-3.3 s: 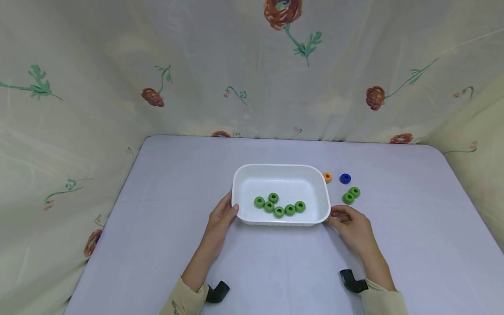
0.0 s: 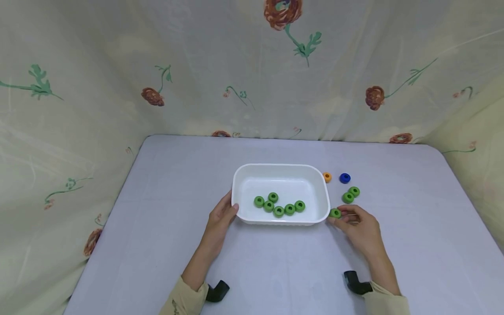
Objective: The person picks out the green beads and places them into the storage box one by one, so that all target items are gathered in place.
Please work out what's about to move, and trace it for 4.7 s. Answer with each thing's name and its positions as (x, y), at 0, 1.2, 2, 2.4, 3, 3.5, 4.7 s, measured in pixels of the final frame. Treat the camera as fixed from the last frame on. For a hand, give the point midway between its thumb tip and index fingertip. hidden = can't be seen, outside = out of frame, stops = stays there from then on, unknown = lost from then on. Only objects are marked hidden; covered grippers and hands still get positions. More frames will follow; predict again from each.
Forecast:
green bead: (335, 213) (324, 199) (292, 197) (277, 181) (277, 181) (271, 181) (275, 184)
right hand: (333, 210) (325, 198) (299, 194) (295, 193) (282, 184) (274, 183) (282, 187)

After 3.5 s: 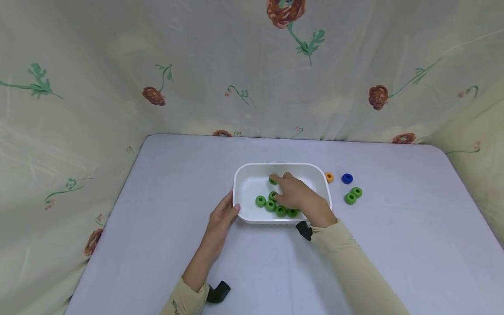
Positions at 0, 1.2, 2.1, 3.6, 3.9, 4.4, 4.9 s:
green bead: (272, 181) (277, 185) (283, 190) (283, 202) stops
right hand: (275, 184) (283, 188) (290, 192) (287, 198) (302, 184) (349, 181) (355, 193)

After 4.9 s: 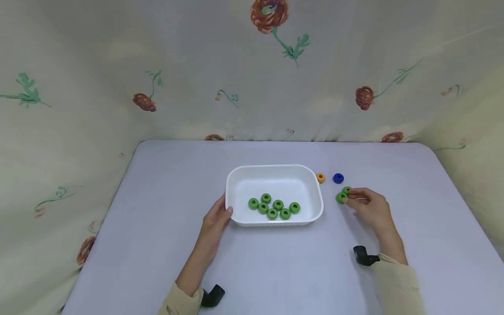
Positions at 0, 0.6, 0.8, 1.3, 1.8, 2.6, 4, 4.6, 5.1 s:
green bead: (342, 198) (340, 197) (340, 197) (340, 197) (340, 198) (336, 193) (297, 190) (289, 196) (286, 200)
right hand: (346, 192) (342, 196) (341, 195) (339, 195) (339, 195) (334, 190) (299, 189) (290, 196) (287, 198)

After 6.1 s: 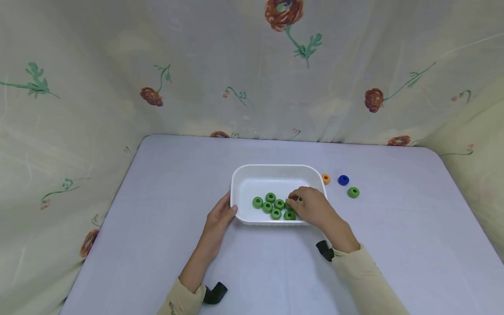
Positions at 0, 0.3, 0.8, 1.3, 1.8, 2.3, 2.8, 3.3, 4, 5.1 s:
green bead: (354, 192) (354, 192) (354, 192) (354, 192) (353, 192) (354, 192) (353, 191) (352, 192) (344, 180) (301, 185)
right hand: (291, 198) (295, 197) (338, 183) (355, 192) (355, 192) (353, 190) (352, 190) (350, 189) (343, 177) (302, 185)

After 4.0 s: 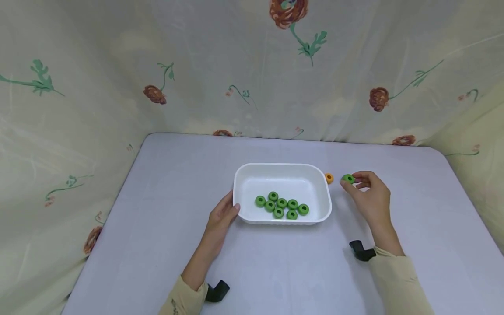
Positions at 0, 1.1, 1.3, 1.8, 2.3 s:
green bead: (348, 179) (304, 184) (299, 186) (290, 192) (288, 193)
right hand: (346, 177) (305, 184) (299, 186) (291, 191) (290, 192)

